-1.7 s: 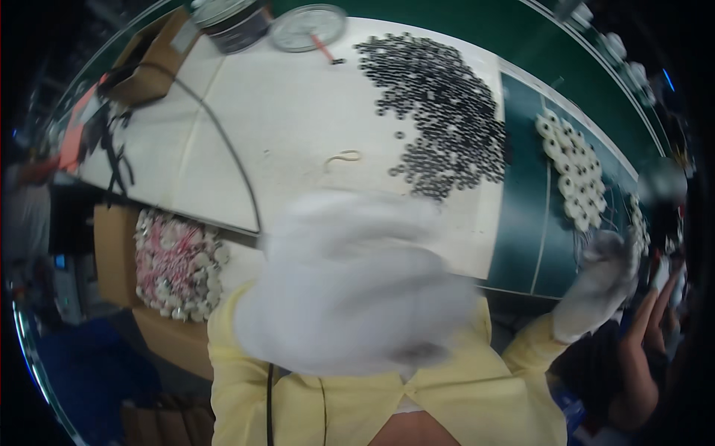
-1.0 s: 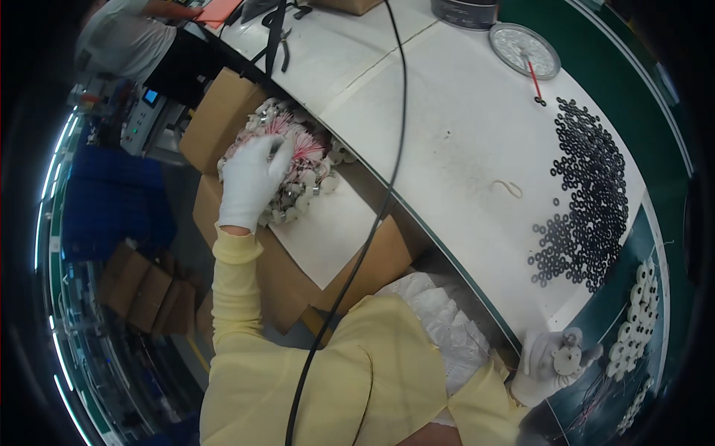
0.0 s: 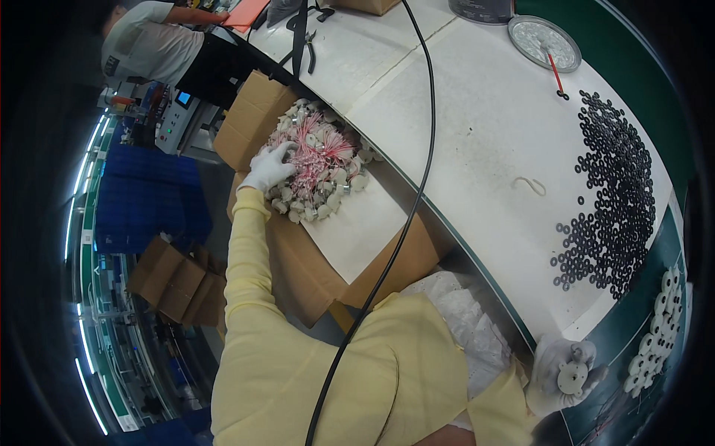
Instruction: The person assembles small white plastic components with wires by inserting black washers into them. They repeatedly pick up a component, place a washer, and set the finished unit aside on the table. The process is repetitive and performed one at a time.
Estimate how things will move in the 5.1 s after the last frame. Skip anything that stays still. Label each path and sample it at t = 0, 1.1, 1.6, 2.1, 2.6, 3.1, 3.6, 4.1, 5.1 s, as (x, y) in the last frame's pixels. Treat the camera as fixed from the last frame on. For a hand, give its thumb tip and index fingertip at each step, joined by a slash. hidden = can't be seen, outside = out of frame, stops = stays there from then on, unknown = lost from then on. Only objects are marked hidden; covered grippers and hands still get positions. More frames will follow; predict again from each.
bundle of white motors with pink wires: (318, 167) (329, 188) (345, 204) (346, 202) (254, 208) (155, 108) (517, 119) (413, 52) (449, 75)
white plastic motor with wires: (572, 377) (553, 382) (540, 385) (536, 393) (535, 395) (531, 380) (551, 374) (534, 366) (593, 317)
left hand: (291, 168)/(294, 148) (317, 169)/(328, 157) (346, 185)/(334, 180) (334, 181)/(333, 175) (154, 180)/(154, 155) (69, 80)/(77, 51) outside outside (332, 78)/(333, 60)
right hand: (599, 380)/(574, 375) (585, 386)/(549, 363) (562, 394)/(535, 367) (562, 400)/(528, 371) (555, 403)/(520, 370) (556, 382)/(518, 350) (584, 373)/(543, 346) (560, 368)/(521, 335) (593, 328)/(602, 301)

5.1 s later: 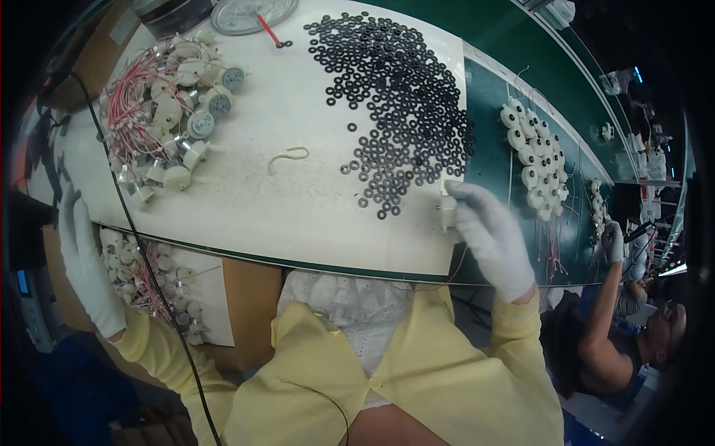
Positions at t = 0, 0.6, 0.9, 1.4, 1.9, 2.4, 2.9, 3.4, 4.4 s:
white plastic motor with wires: (449, 209) (412, 212) (407, 229) (395, 235) (451, 227) (551, 237) (547, 225) (550, 218) hidden
small red-handled brush: (266, 27) (266, 27) (266, 27) (266, 27) (266, 27) (266, 27) (266, 27) (266, 27) (277, 11)
left hand: (81, 206)/(76, 182) (101, 225)/(95, 210) (101, 236)/(92, 217) (94, 228)/(90, 217) (91, 233)/(87, 220) (93, 224)/(88, 214) (101, 224)/(91, 218) (105, 231)/(94, 223) (120, 261)/(107, 249)
right hand: (458, 217)/(447, 188) (406, 228)/(413, 198) (398, 234)/(414, 212) (398, 244)/(415, 227) (474, 222)/(492, 205) (538, 238)/(554, 215) (541, 233)/(551, 223) (553, 225)/(555, 219) (283, 15)/outside

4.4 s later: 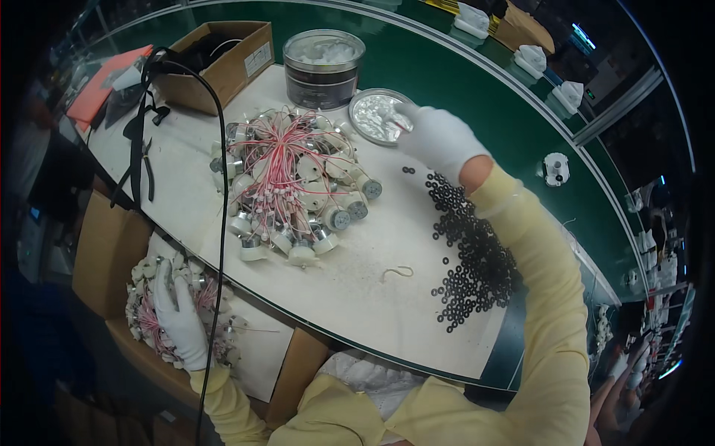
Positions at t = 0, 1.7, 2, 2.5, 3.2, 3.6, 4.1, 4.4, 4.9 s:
small red-handled brush: (400, 126) (413, 101) (410, 103) (429, 106) (588, 271) (577, 257) (572, 248) stops
left hand: (178, 280)/(166, 262) (178, 280)/(169, 262) (179, 280)/(169, 263) (178, 281)/(168, 262) (200, 266)/(193, 252) (197, 272)/(194, 261) stops
right hand: (408, 135)/(405, 111) (418, 90)/(414, 89) (416, 95)/(413, 96) (455, 92)/(436, 93) (619, 274)/(605, 275) (600, 263)/(587, 255) (594, 250)/(582, 244) stops

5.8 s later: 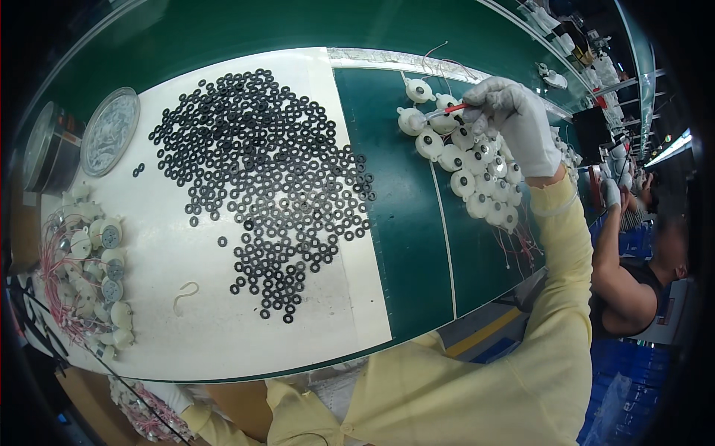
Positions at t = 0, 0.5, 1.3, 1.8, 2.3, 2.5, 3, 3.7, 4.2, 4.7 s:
small red-handled brush: (449, 109) (458, 110) (466, 126) (492, 105) (484, 98) (486, 100) (494, 106) (489, 97) (496, 103) (498, 98)
right hand: (494, 97)/(463, 97) (500, 98)/(473, 98) (506, 117)/(480, 116) (530, 84)/(500, 87) (513, 69)/(489, 84) (513, 70)/(490, 87) (519, 77)/(498, 92) (513, 72)/(493, 87) (523, 79)/(501, 91) (522, 79)/(501, 87)

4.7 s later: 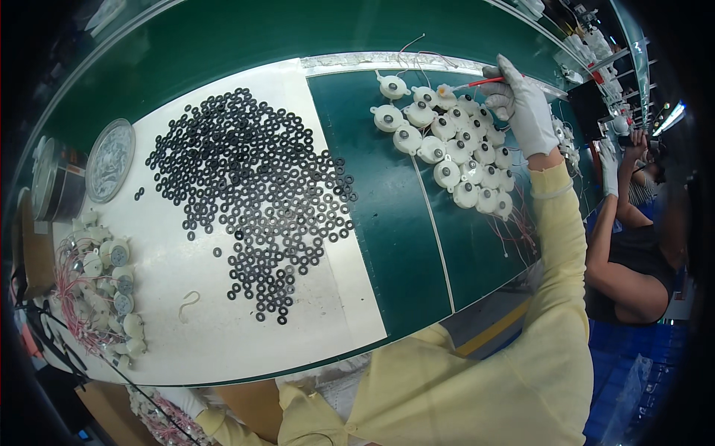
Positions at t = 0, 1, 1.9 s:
small red-handled brush: (479, 83) (491, 82) (508, 87)
right hand: (501, 59)/(482, 70) (515, 58)/(496, 70) (529, 64)/(510, 76)

